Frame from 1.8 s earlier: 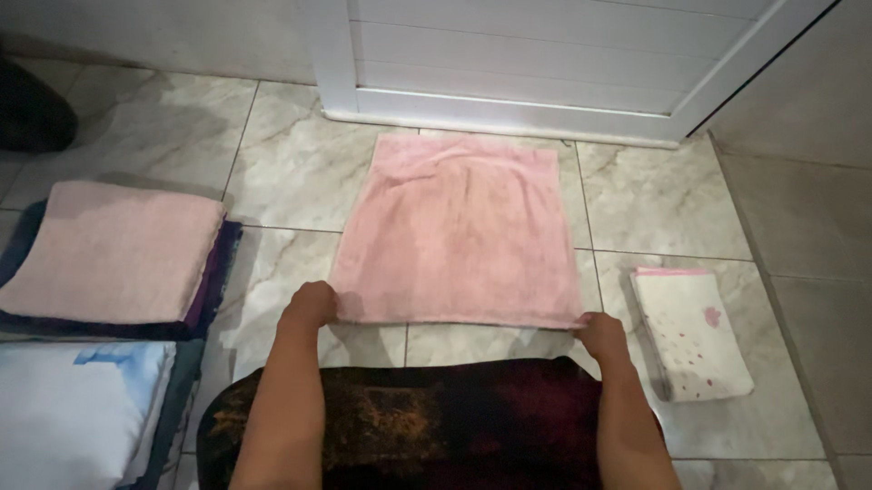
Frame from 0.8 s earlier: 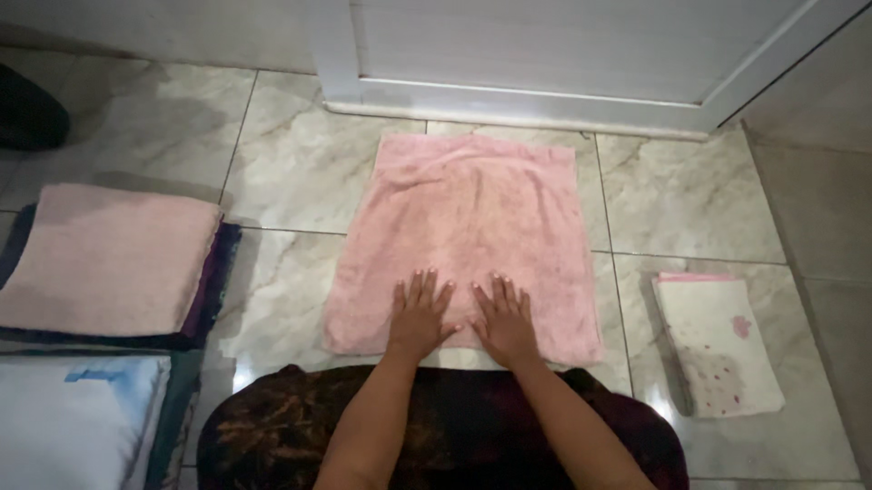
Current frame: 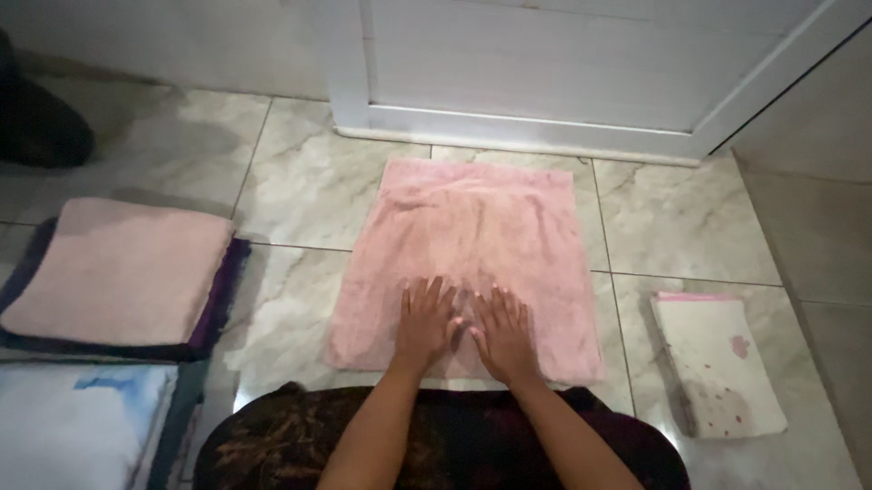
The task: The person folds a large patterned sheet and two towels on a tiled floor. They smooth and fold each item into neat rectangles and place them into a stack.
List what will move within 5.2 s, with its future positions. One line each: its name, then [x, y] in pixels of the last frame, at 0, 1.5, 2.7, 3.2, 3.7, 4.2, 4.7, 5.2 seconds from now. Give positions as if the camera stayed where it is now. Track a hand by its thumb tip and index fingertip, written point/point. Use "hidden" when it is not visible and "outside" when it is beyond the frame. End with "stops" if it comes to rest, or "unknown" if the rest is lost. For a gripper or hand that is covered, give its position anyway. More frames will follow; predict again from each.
pink hand towel: [473, 261] [473, 261] [473, 261] [473, 261] [473, 261] [473, 261] [466, 259] [470, 288]
left hand: [460, 321]/[452, 288] [420, 273]/[392, 242] [426, 194]/[411, 170] [424, 232]/[413, 204] [419, 327]/[410, 288] [385, 374]/[385, 327] [354, 351]/[350, 338] [323, 394]/[322, 388]
right hand: [472, 332]/[480, 296] [518, 283]/[538, 259] [499, 205]/[514, 183] [520, 239]/[539, 219] [515, 315]/[532, 286] [496, 380]/[498, 335] [564, 363]/[564, 352] [585, 395]/[582, 386]

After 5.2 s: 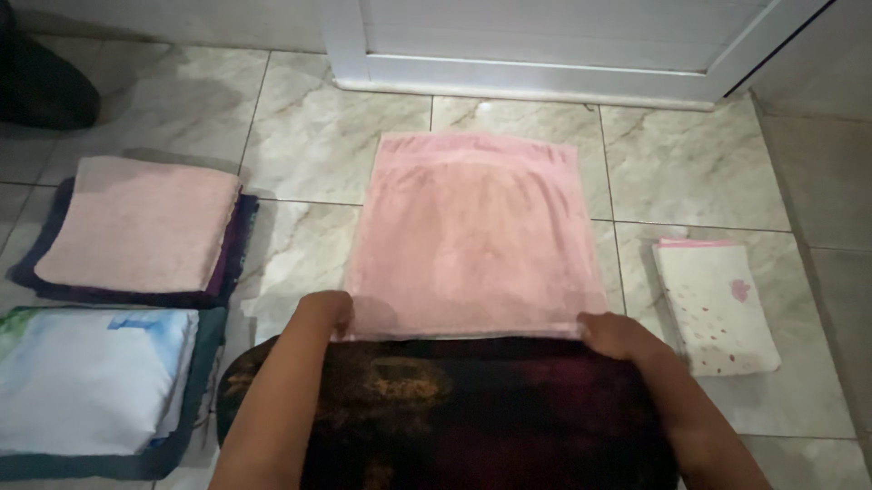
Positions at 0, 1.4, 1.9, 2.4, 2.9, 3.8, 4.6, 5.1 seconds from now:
pink hand towel: [476, 234] [473, 209] [482, 182] [481, 180] [481, 180] [471, 227] stops
left hand: [336, 331]/[335, 325] [360, 218]/[370, 209] [371, 134]/[381, 118] [473, 178]/[469, 153] [444, 185]/[433, 158] [384, 252]/[372, 224] [469, 251]/[445, 202] [465, 257]/[441, 205]
right hand: [584, 334]/[582, 327] [594, 244]/[593, 231] [612, 162]/[603, 150] [486, 180]/[494, 155] [525, 192]/[538, 170] [555, 272]/[565, 245] [516, 231]/[530, 207] [544, 241]/[574, 215]

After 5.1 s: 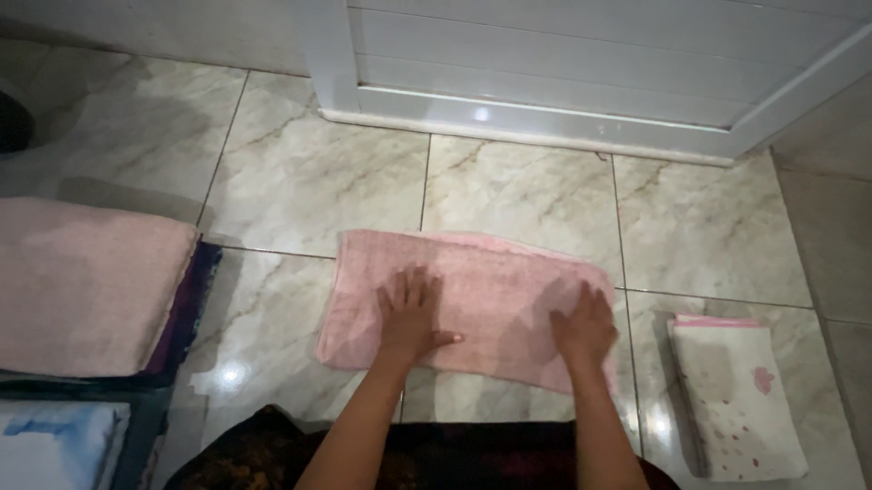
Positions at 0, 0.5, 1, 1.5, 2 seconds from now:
pink hand towel: [473, 308] [461, 299] [482, 307] [430, 302] [421, 304]
left hand: [461, 340]/[435, 274] [469, 357]/[461, 290] [487, 366]/[486, 315] [364, 256]/[413, 273] [385, 297]/[377, 271]
right hand: [550, 313]/[584, 284] [559, 313]/[581, 294] [609, 307]/[606, 273] [466, 329]/[485, 263] [453, 313]/[468, 278]

